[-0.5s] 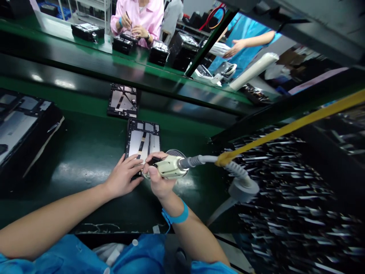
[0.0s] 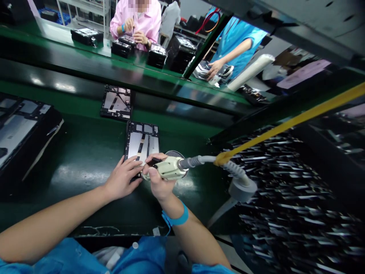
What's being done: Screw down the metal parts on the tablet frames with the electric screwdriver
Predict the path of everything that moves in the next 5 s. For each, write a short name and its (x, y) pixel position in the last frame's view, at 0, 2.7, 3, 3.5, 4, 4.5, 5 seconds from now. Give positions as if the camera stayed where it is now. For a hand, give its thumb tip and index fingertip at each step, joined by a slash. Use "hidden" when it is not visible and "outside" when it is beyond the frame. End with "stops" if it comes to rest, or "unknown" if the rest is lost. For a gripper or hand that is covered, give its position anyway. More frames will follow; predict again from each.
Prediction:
cream electric screwdriver: (168, 167) (192, 155) (194, 154) (194, 149) (195, 150) (193, 152) (192, 152)
black tablet frame with silver plate: (142, 146) (168, 109) stops
black tablet frame with silver plate: (116, 103) (121, 89) (145, 166) (153, 186) (151, 178) (162, 183) (148, 173)
left hand: (139, 178)/(145, 170) (90, 93)/(88, 83) (108, 151)/(103, 138) (114, 178)/(112, 169) (146, 186)/(144, 179) (136, 194)/(138, 194) (128, 203)/(138, 197)
right hand: (148, 167)/(153, 158) (182, 156)/(182, 156) (184, 154)/(183, 152) (183, 150)/(182, 149) (181, 149)/(181, 146) (181, 153)/(180, 152) (179, 150)/(180, 148)

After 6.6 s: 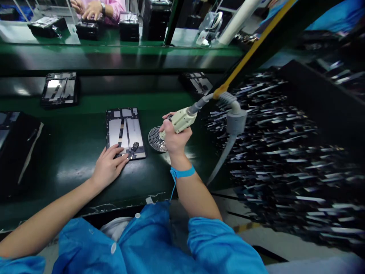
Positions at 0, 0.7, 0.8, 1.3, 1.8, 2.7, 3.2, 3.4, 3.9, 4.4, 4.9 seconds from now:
cream electric screwdriver: (180, 122) (178, 122) (178, 122) (179, 121) (157, 135) (152, 138) (148, 138) (146, 137) (144, 140) (177, 127) (176, 124)
black tablet frame with silver plate: (125, 134) (121, 128) (121, 128) (120, 127) (112, 128) (112, 128) (110, 127) (110, 128) (110, 127) (115, 128) (116, 127)
right hand: (164, 119)/(167, 116) (163, 118)/(167, 116) (163, 118)/(167, 116) (164, 119)/(168, 117) (145, 137)/(146, 130) (138, 143)/(139, 133) (134, 140)/(137, 132) (132, 139)/(135, 132) (124, 143)/(129, 135) (161, 122)/(164, 120) (164, 120)/(168, 119)

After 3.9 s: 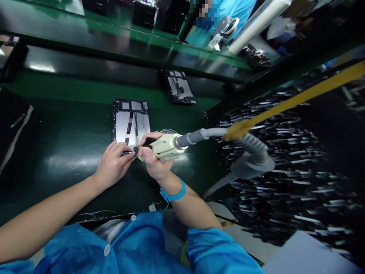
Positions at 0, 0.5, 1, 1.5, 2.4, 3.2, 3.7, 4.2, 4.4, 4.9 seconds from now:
cream electric screwdriver: (165, 147) (204, 136) (197, 130) (208, 134) hidden (187, 138) (180, 140) (196, 131) (196, 128) (193, 126)
black tablet frame with silver plate: (131, 127) (136, 128) (136, 128) (131, 128) (128, 123) (124, 54) (112, 53) stops
black tablet frame with silver plate: (180, 87) (180, 87) (180, 87) (180, 87) (180, 87) (180, 87) (175, 73) (181, 120) (186, 159) (170, 178)
left hand: (131, 157)/(136, 156) (129, 159)/(139, 157) (128, 160)/(137, 158) (132, 160)/(136, 151) (132, 160)/(136, 151) (101, 100)/(96, 90) (139, 85)/(133, 82) unknown
right hand: (141, 147)/(146, 137) (186, 128)/(188, 125) (184, 124)/(187, 123) (188, 125)/(189, 125) unknown

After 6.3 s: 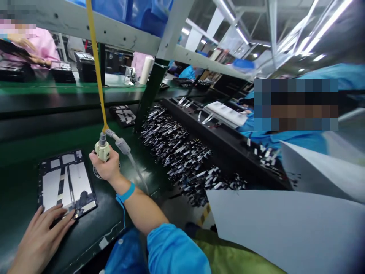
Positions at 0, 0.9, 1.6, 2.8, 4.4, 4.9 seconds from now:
cream electric screwdriver: (103, 151) (110, 146) (110, 146) hidden (112, 144) (73, 171)
black tablet frame with silver plate: (67, 185) (57, 170) (54, 171) (47, 169) (49, 169) (39, 169)
left hand: (66, 224)/(73, 213) (67, 204)/(75, 196) (68, 202)/(75, 195) (69, 198)/(77, 192) (71, 199)/(76, 191) (73, 200)/(77, 187)
right hand: (89, 154)/(93, 152) (96, 148)/(101, 146) (98, 146)/(103, 144) unknown

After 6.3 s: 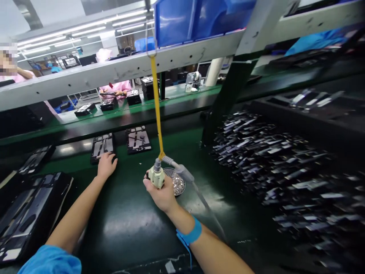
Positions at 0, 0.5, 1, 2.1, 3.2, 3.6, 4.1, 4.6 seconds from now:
cream electric screwdriver: (156, 176) (154, 176) (159, 171) (163, 166) (164, 166) (167, 165) (174, 164) (173, 165)
black tablet frame with silver plate: (103, 147) (84, 163) stops
black tablet frame with silver plate: (138, 139) (135, 140) (129, 143) (133, 208) (134, 206) (133, 205) (132, 185) (131, 181)
left hand: (115, 158)/(115, 155) (128, 146)/(124, 144) (118, 142)/(117, 142) (149, 215)/(146, 212) (126, 243)/(134, 239) (126, 244)/(135, 239) (138, 211)/(142, 208) (137, 209)/(140, 206)
right hand: (145, 180)/(146, 177) (145, 180)/(148, 184) (149, 174)/(152, 175) (153, 168)/(157, 169) (153, 169)/(157, 169) (154, 168)/(158, 166) (161, 164)/(164, 163) (160, 165)/(164, 164)

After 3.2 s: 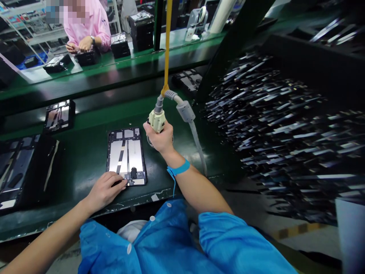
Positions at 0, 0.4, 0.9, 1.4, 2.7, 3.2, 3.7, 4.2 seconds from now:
cream electric screwdriver: (157, 119) (160, 119) (167, 117) (166, 118) (138, 139) (138, 141) (163, 121) (163, 120)
black tablet frame with silver plate: (126, 157) (124, 156) (119, 140) (118, 137) stops
left hand: (122, 186)/(129, 182) (121, 187)/(129, 183) (131, 163)/(134, 160) stops
right hand: (145, 123)/(149, 123) (146, 123)/(150, 120) (153, 119)/(157, 117) (153, 120)/(156, 119) (125, 143)/(127, 138) (124, 147)/(128, 140) (149, 123)/(152, 122) (150, 122)/(154, 121)

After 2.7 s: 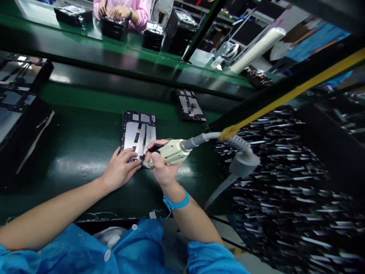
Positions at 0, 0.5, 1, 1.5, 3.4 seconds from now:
cream electric screwdriver: (170, 153) (168, 155) (196, 141) (195, 139) (178, 148)
black tablet frame with silver plate: (139, 137) (139, 136) (140, 140) (140, 139) (114, 86)
left hand: (138, 165)/(141, 163) (137, 166)/(141, 163) (136, 166)/(140, 163) (136, 167)/(141, 163) (119, 105)/(118, 102)
right hand: (152, 152)/(153, 145) (150, 156)/(153, 148) (179, 136)/(182, 136) (180, 135)/(183, 135) (166, 148)/(169, 149)

